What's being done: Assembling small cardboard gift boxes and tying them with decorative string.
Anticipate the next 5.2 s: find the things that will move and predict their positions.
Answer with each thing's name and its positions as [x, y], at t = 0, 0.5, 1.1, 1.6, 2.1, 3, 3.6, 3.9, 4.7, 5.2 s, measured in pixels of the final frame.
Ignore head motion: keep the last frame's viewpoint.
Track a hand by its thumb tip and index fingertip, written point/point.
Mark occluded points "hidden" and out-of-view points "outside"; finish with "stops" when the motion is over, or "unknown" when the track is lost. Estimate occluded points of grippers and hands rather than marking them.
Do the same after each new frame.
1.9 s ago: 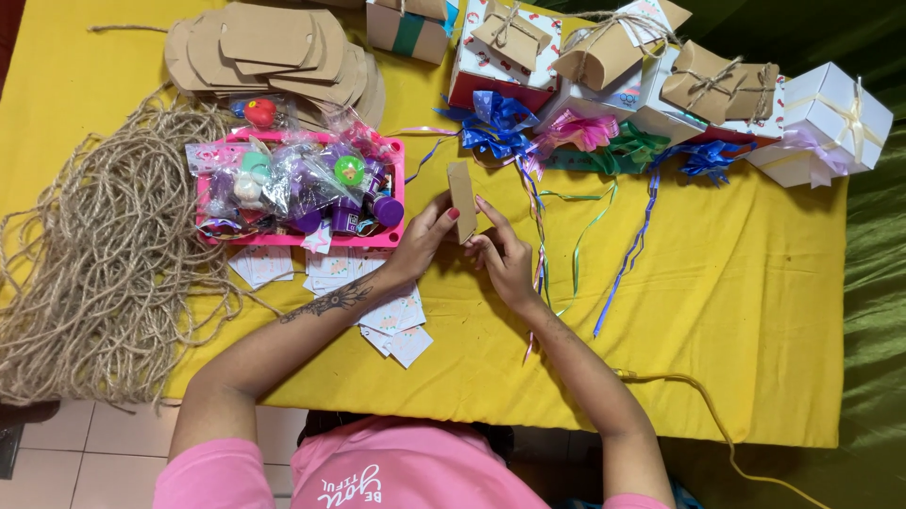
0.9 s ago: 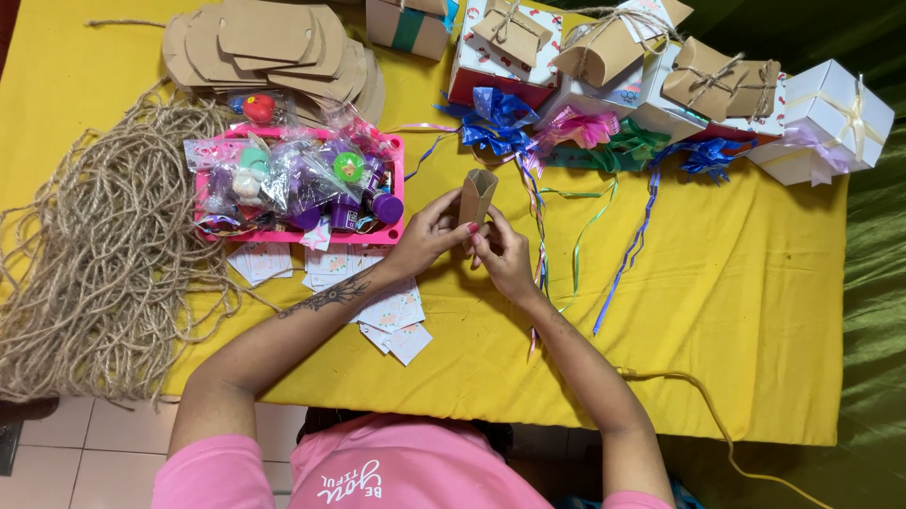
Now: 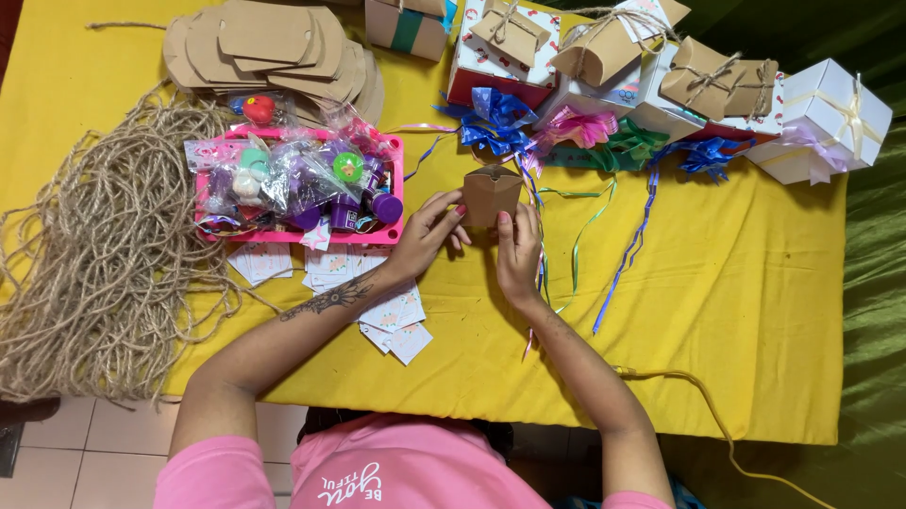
small kraft cardboard pillow box: [491, 197] [494, 201] [480, 207] [482, 207] [483, 206] [490, 198] [469, 205] stops
left hand: [459, 209]/[470, 189] [473, 218]/[481, 190] [476, 235]/[478, 188] [474, 236]/[476, 191] [480, 239]/[478, 185] [470, 219]/[478, 187] [479, 236]/[474, 181] [477, 235]/[475, 185] [481, 233]/[477, 184] [483, 245]/[478, 179]
right hand: [509, 215]/[502, 195] [469, 231]/[522, 182] [454, 253]/[485, 189] [457, 253]/[482, 199] [462, 246]/[477, 195] [479, 224]/[510, 184] [456, 250]/[488, 184] [453, 247]/[485, 187] [452, 245]/[483, 196] [453, 248]/[478, 195]

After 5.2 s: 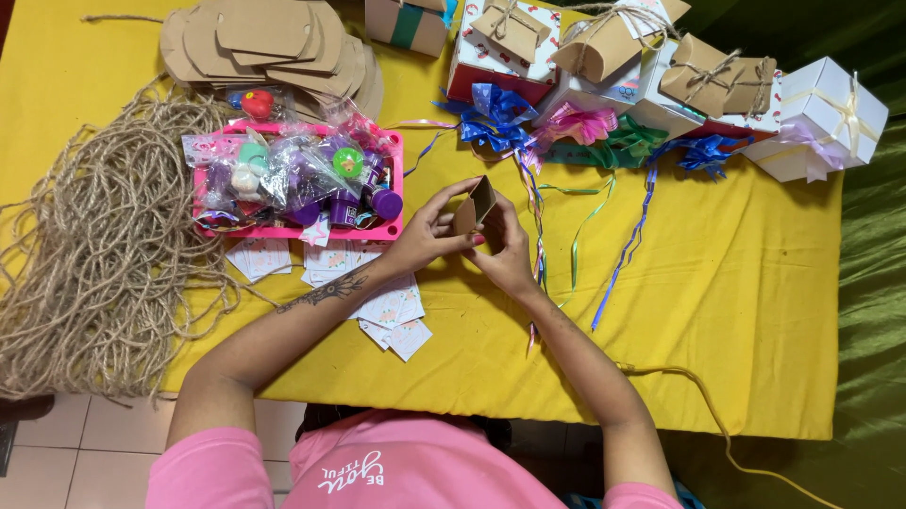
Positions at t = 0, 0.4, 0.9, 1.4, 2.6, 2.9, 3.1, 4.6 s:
small kraft cardboard pillow box: [474, 206] [471, 222] [474, 220] [493, 194] [484, 209] [484, 209] [476, 208] [461, 217]
left hand: [483, 242]/[478, 176] [477, 252]/[483, 191] [478, 250]/[482, 190] [460, 202]/[473, 170] [464, 240]/[492, 185] [466, 240]/[488, 185] [464, 251]/[481, 183] [475, 247]/[477, 194]
right hand: [454, 245]/[478, 192] [462, 240]/[483, 191] [461, 244]/[479, 197] [481, 215]/[501, 196] [458, 236]/[497, 185] [459, 236]/[496, 185] [458, 240]/[494, 190] [287, 247]/[265, 227]

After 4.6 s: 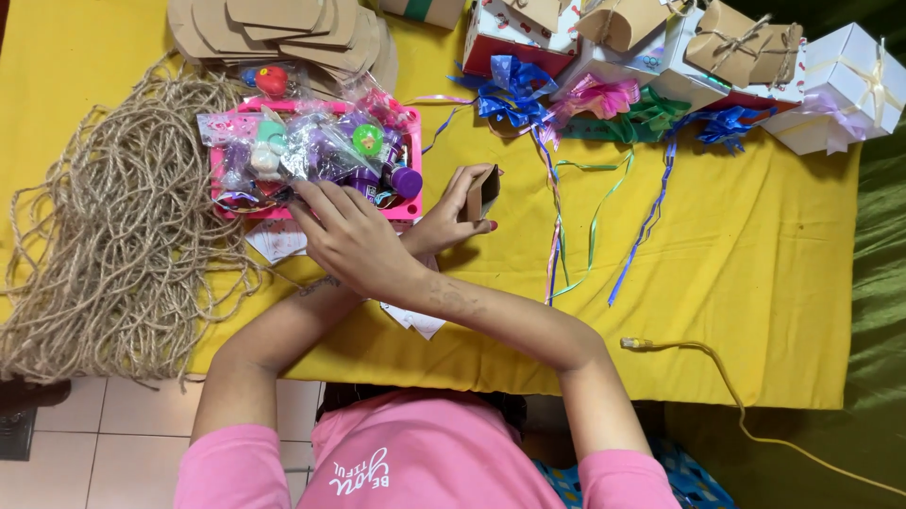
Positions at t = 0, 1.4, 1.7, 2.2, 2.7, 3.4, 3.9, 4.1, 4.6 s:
pink keychain trinket in clear wrapper: [235, 187] hidden hidden [218, 184] [217, 179] [222, 177] [246, 186] [325, 258] [484, 225]
right hand: [313, 226]/[291, 206] [238, 184]/[229, 173] [235, 194]/[239, 178] [242, 198]/[217, 196] [229, 197]/[214, 189] [261, 195]/[232, 190] [271, 198]/[244, 185] [342, 263]/[333, 251] [490, 229]/[471, 206]

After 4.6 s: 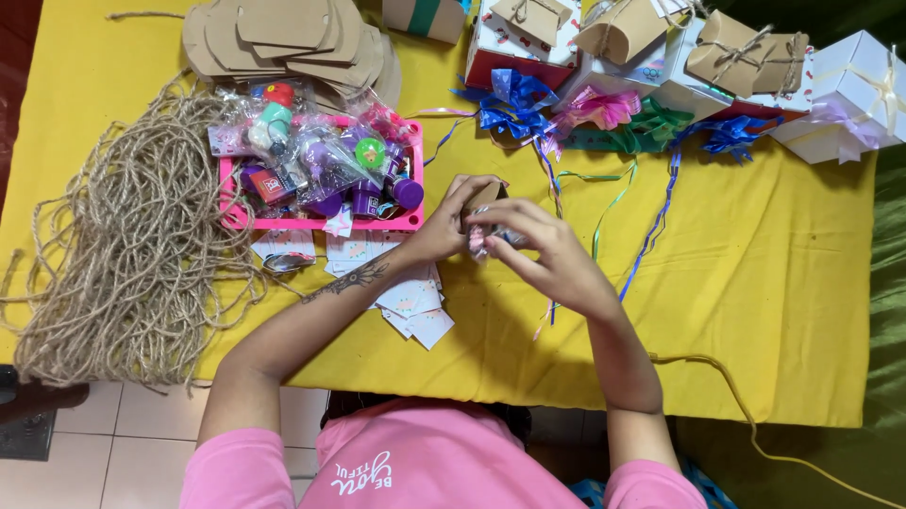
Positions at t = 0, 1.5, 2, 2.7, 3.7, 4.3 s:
small kraft cardboard pillow box: [486, 198] [484, 212] [485, 209] [509, 192] [510, 210] [498, 217]
pink keychain trinket in clear wrapper: [484, 238] [503, 209] [503, 204] hidden hidden hidden
left hand: [496, 246]/[501, 179] [495, 244]/[501, 186] [498, 244]/[503, 186] [500, 222]/[505, 176] [506, 227]/[513, 190] [499, 227]/[509, 205]
right hand: [490, 241]/[471, 219] [508, 217]/[510, 192] [513, 235]/[509, 213] [532, 201]/[526, 196] [517, 220]/[505, 193] [512, 229]/[503, 200]

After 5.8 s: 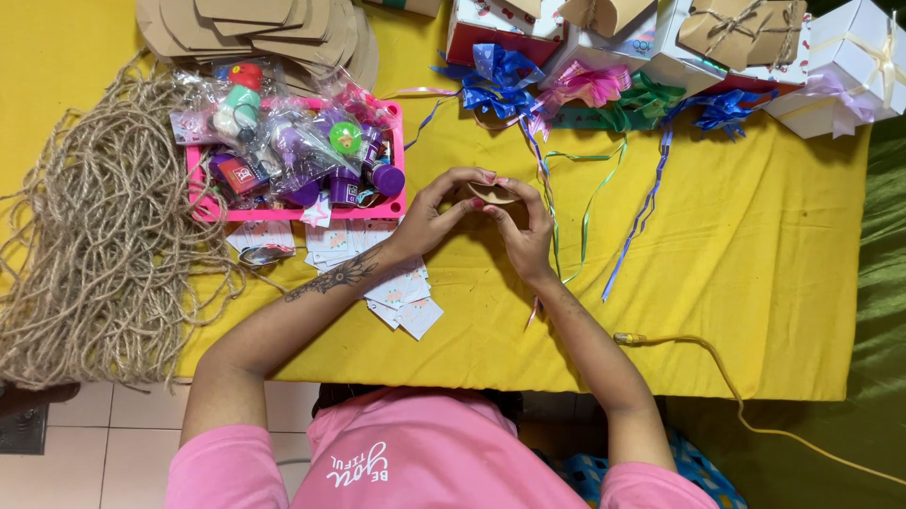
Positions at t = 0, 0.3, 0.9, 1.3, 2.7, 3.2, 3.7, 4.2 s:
left hand: [487, 202]/[492, 179] [487, 203]/[482, 155] [483, 210]/[472, 153] [482, 213]/[472, 150] [486, 221]/[480, 164] [487, 215]/[484, 157] [481, 210]/[490, 164] [478, 214]/[484, 166]
right hand: [483, 206]/[503, 180] [491, 209]/[500, 198] [489, 217]/[496, 179] [487, 221]/[488, 179] [482, 223]/[506, 172] [487, 219]/[496, 173] [471, 225]/[498, 166] [481, 215]/[504, 168]

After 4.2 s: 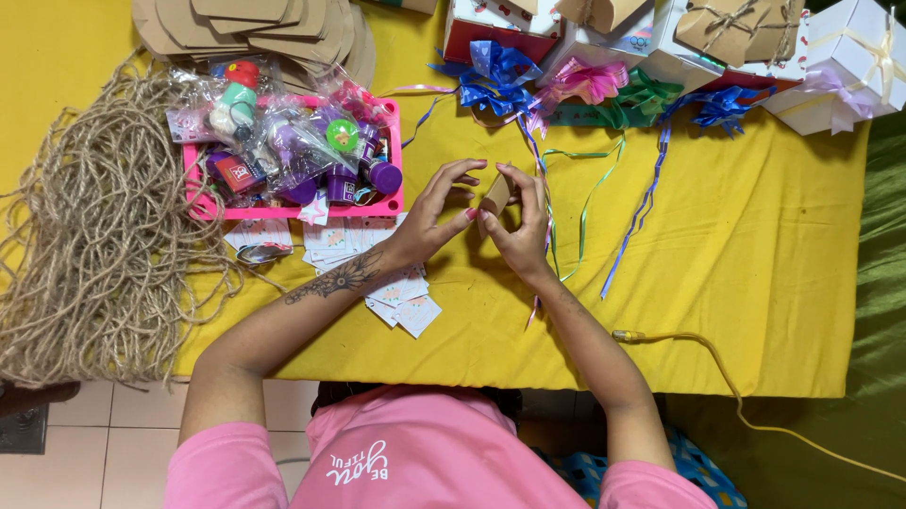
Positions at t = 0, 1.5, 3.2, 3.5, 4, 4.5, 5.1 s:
strand of jute twine: hidden hidden [34, 111] [232, 121] [590, 138] [542, 205] [518, 169]
left hand: [475, 210]/[482, 162] [444, 184]/[468, 155] outside [358, 132]/[347, 122] [548, 83]/[541, 89] [421, 196]/[403, 194] [445, 176]/[464, 174]
right hand: [479, 212]/[502, 165] [491, 195]/[509, 172] [501, 193]/[512, 177] [468, 205]/[489, 161] [609, 179]/[617, 167] [657, 200]/[657, 195] [520, 184]/[516, 173]

